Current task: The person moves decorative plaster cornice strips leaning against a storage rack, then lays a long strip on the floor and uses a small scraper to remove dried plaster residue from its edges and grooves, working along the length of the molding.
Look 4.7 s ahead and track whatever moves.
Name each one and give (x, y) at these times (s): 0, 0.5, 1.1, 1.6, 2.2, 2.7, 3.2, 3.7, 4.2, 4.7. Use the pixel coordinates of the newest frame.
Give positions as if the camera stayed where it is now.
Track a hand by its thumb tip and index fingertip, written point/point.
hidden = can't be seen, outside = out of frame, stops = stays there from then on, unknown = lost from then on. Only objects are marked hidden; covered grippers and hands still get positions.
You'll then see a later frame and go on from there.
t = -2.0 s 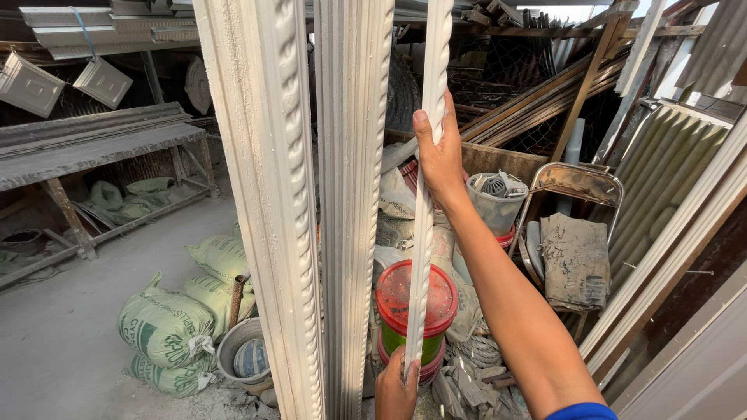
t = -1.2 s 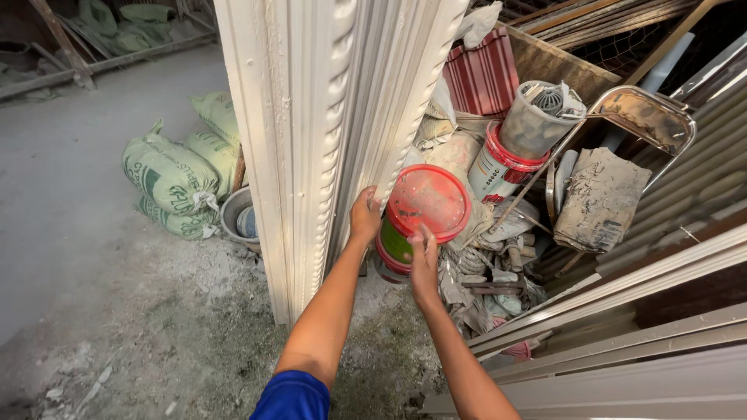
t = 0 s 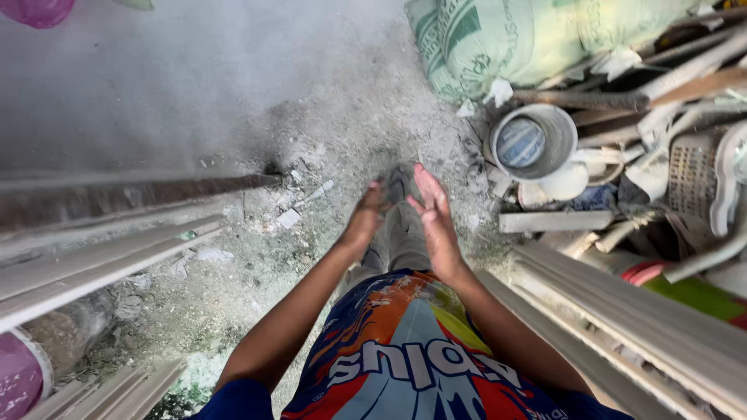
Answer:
left hand: (373, 186)/(384, 182) outside outside outside outside outside outside outside outside outside
right hand: (432, 212)/(423, 173) outside outside outside outside outside outside outside outside outside

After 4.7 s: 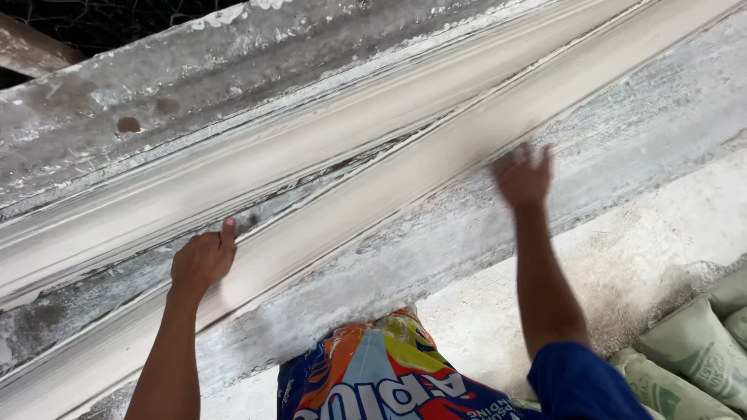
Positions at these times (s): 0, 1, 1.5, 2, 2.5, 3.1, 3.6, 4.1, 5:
long white plaster cornice: (403, 177) (465, 239) (452, 257) (407, 281) (371, 286) (300, 354) (242, 367) (384, 322) (384, 322)
long white plaster cornice: (315, 134) (315, 134) (315, 134) (315, 134) (315, 134) (315, 134) (315, 134) (315, 134) (330, 162)
left hand: (231, 223)/(229, 257) (236, 273)/(226, 298) (277, 278)/(271, 300) (303, 284)/(303, 297) (303, 267)/(306, 279) (206, 376)/(175, 375) (187, 347)/(152, 349) (176, 341)/(138, 343) outside
right hand: (553, 146)/(520, 136) (579, 207)/(557, 198) (591, 211)/(584, 211) (469, 207)/(481, 189) (369, 265)/(360, 251) (344, 289)/(329, 270) (273, 336)/(249, 318) (324, 318)/(304, 308) (340, 194)/(340, 190)

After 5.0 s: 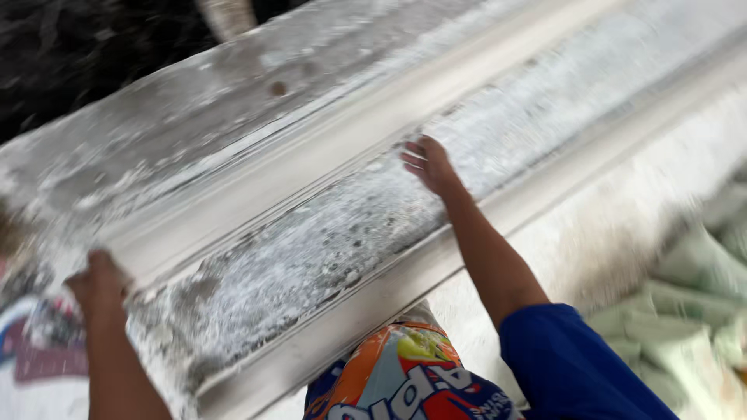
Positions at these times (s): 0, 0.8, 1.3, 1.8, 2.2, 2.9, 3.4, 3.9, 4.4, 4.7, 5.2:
long white plaster cornice: (373, 128) (420, 159) (413, 181) (428, 177) (427, 200) (369, 216) (352, 215) (296, 308) stops
small metal scraper: (61, 324) (61, 324) (61, 324) (61, 324) (61, 324) (61, 324) (61, 324) (61, 324) (43, 334) outside outside
right hand: (420, 132)/(413, 133) (483, 140)/(467, 138) (447, 191)/(434, 183) (490, 168)/(473, 162) (483, 162)/(485, 156) (401, 175)/(431, 151) (405, 167)/(433, 142) (377, 188)/(383, 165) (298, 247)/(289, 236) (297, 298)/(289, 292) (223, 388)/(196, 386)

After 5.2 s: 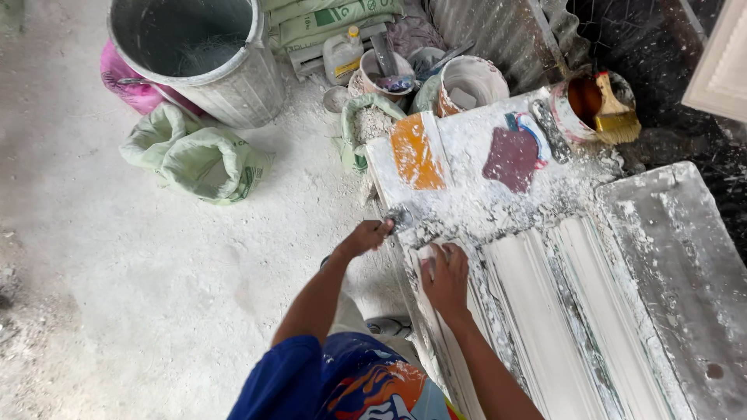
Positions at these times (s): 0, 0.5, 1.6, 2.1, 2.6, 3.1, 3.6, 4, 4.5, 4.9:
small metal scraper: (393, 220) (319, 261) hidden (417, 264) (426, 264) (422, 262) (428, 257) (425, 258) (432, 258) (426, 261)
left hand: (400, 216)/(388, 239) (325, 240)/(329, 219) (373, 273)/(383, 256) (386, 274)/(391, 266) (400, 274)/(401, 270) (399, 276)/(411, 266) (408, 265)/(418, 257) (403, 267)/(409, 261) (412, 266)/(422, 259) (405, 271)/(414, 263)
right hand: (425, 263)/(434, 244) (427, 249)/(442, 248) (455, 259)/(450, 263) (454, 266)/(459, 267) (452, 271)/(457, 267) (450, 269)/(453, 263) (454, 267)/(457, 262) (449, 266)/(453, 266) stops

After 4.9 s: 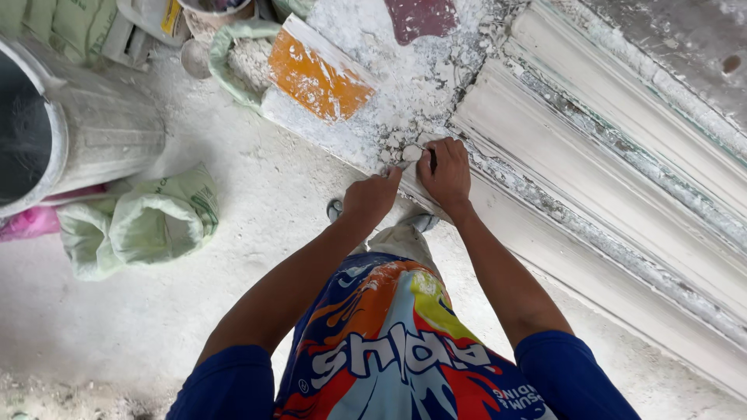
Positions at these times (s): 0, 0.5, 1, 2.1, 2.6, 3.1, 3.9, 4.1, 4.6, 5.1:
small metal scraper: (400, 166) (408, 160) (401, 164) (393, 164) (404, 157) (408, 142) (439, 125) (443, 125) (457, 110) (448, 126)
left hand: (390, 186)/(392, 172) (395, 179)/(394, 173) (385, 183)/(388, 166) (383, 180)/(382, 166) (390, 176)/(390, 169) (405, 154)/(399, 154) (425, 145)/(422, 138) (429, 146)/(428, 139) (444, 131)/(442, 127) (435, 147)/(435, 132)
right hand: (426, 155)/(428, 150) (429, 154)/(431, 150) (425, 153)/(428, 150) (416, 165)/(423, 167) (416, 172)/(422, 173) (417, 170)/(420, 171) (437, 99)/(447, 102) (441, 99)/(441, 103) (474, 86)/(462, 101) (490, 85)/(480, 104)

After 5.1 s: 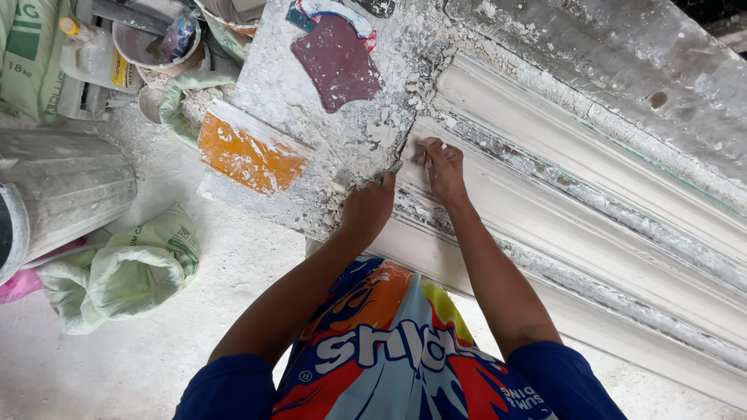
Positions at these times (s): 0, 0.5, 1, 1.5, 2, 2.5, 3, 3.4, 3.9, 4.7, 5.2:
small metal scraper: (393, 169) (398, 149) (404, 136) (415, 117) (426, 96) (425, 98) (422, 95) (422, 105) (435, 89) (434, 84) hidden
left hand: (383, 192)/(381, 176) (394, 163)/(389, 163) (397, 152)/(394, 147) (399, 143)/(394, 134) (416, 119)/(414, 101) (429, 118)/(425, 103) (418, 106)/(415, 100) (412, 129)/(409, 113) (428, 107)/(422, 99) (426, 107)/(424, 96) (434, 91)/(429, 79)
right hand: (426, 131)/(419, 149) (430, 156)/(435, 144) (433, 166)/(425, 151) (432, 166)/(429, 151) (448, 87)/(442, 84) (415, 74)/(428, 82) (433, 57)/(426, 67) (466, 53)/(458, 75) (466, 85)/(474, 75) (470, 99)/(467, 85) (470, 100)/(467, 89)

